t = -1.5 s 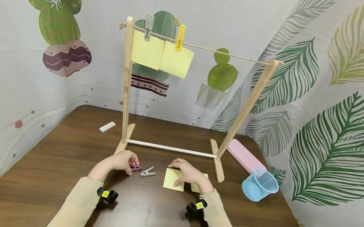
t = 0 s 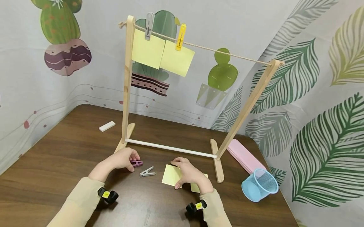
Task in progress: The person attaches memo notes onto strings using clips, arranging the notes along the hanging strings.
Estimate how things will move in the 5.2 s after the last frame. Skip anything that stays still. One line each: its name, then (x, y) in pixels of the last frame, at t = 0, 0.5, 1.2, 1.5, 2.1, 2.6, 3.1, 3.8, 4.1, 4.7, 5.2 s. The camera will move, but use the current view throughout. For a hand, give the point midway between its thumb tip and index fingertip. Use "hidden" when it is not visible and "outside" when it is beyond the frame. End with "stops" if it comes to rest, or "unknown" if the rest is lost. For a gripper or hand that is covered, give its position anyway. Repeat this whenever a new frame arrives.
purple clothespin: (137, 163) (137, 164) (136, 164) (136, 164) (139, 162) (142, 157) (144, 149) (142, 148) (140, 144) (143, 145) (144, 144)
yellow memo note: (172, 175) (171, 175) (172, 173) (173, 173) (175, 169) (175, 169) (175, 168) stops
left hand: (136, 167) (134, 167) (132, 168) (132, 168) (136, 164) (142, 158) (143, 148) (144, 146) (144, 146) (146, 147) (148, 145)
right hand: (173, 176) (173, 176) (173, 169) (174, 167) (176, 164) stops

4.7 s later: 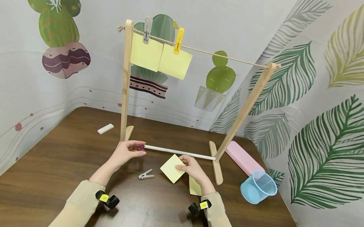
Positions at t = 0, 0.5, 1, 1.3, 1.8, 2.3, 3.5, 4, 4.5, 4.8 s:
purple clothespin: (142, 147) (143, 147) (150, 142) (153, 135) (164, 117) (187, 96) (216, 42) (212, 45) (211, 48) (210, 51)
yellow memo note: (173, 168) (174, 167) (174, 166) (175, 161) (182, 145) (192, 122) (206, 76) (206, 70) stops
left hand: (145, 149) (146, 147) (153, 143) (156, 137) (169, 119) (191, 97) (225, 34) (221, 31) (219, 34) (219, 38)
right hand: (176, 166) (176, 164) (176, 163) (178, 159) (185, 143) (196, 120) (211, 74) (210, 68) stops

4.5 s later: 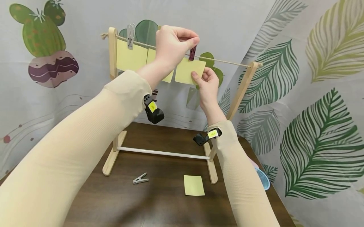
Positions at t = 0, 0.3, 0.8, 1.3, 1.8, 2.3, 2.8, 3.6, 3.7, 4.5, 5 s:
left hand: (200, 37) (200, 40) (201, 35) (198, 42) (197, 44) (196, 44) (195, 45) (193, 65) (190, 71) (161, 115) (150, 137)
right hand: (195, 69) (194, 69) (194, 70) (195, 69) (194, 69) (194, 70) (194, 71) (195, 82) (195, 85) (190, 124) (191, 149)

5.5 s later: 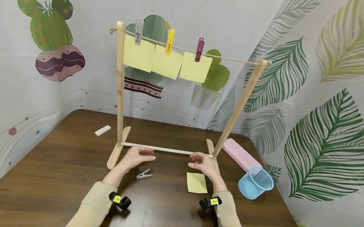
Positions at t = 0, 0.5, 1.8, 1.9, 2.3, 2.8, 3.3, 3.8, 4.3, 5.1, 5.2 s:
gray clothespin: (144, 175) (144, 175) (146, 170) (147, 169) (147, 169) (147, 169) (147, 168) (148, 168) (148, 168) (149, 167) (150, 166)
yellow memo note: (197, 183) (197, 183) (195, 180) (195, 180) (194, 178) (194, 179) (194, 179) stops
left hand: (154, 154) (153, 167) (147, 171) (147, 171) (150, 172) (150, 172) (150, 172) (150, 172) (150, 172) (151, 170) (152, 169)
right hand: (190, 160) (189, 171) (189, 174) (190, 174) stops

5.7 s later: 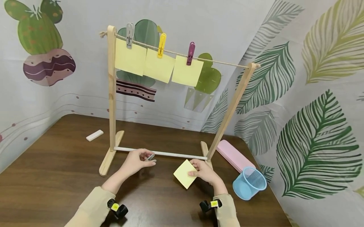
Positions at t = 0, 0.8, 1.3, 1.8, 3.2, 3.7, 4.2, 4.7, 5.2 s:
gray clothespin: (151, 158) (165, 135) (183, 122) (202, 104) (224, 48) (219, 50) (221, 52) (222, 54) (221, 59)
yellow memo note: (186, 174) (192, 155) (201, 131) (207, 111) (214, 82) stops
left hand: (155, 159) (171, 137) (190, 124) (209, 106) (230, 43) (224, 43) (226, 42) (227, 45) (227, 49)
right hand: (188, 171) (196, 152) (205, 130) (212, 108) (218, 80) (219, 78) stops

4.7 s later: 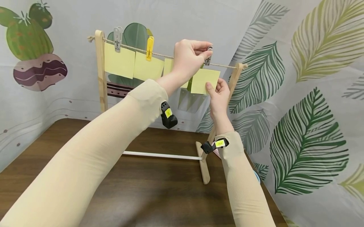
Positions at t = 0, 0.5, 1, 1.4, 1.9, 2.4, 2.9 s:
left hand: (213, 46) (213, 51) (213, 53) (214, 54) (213, 54) (210, 53) (206, 63)
right hand: (210, 79) (210, 78) (209, 76) (209, 76) (208, 76) (208, 80) (206, 87)

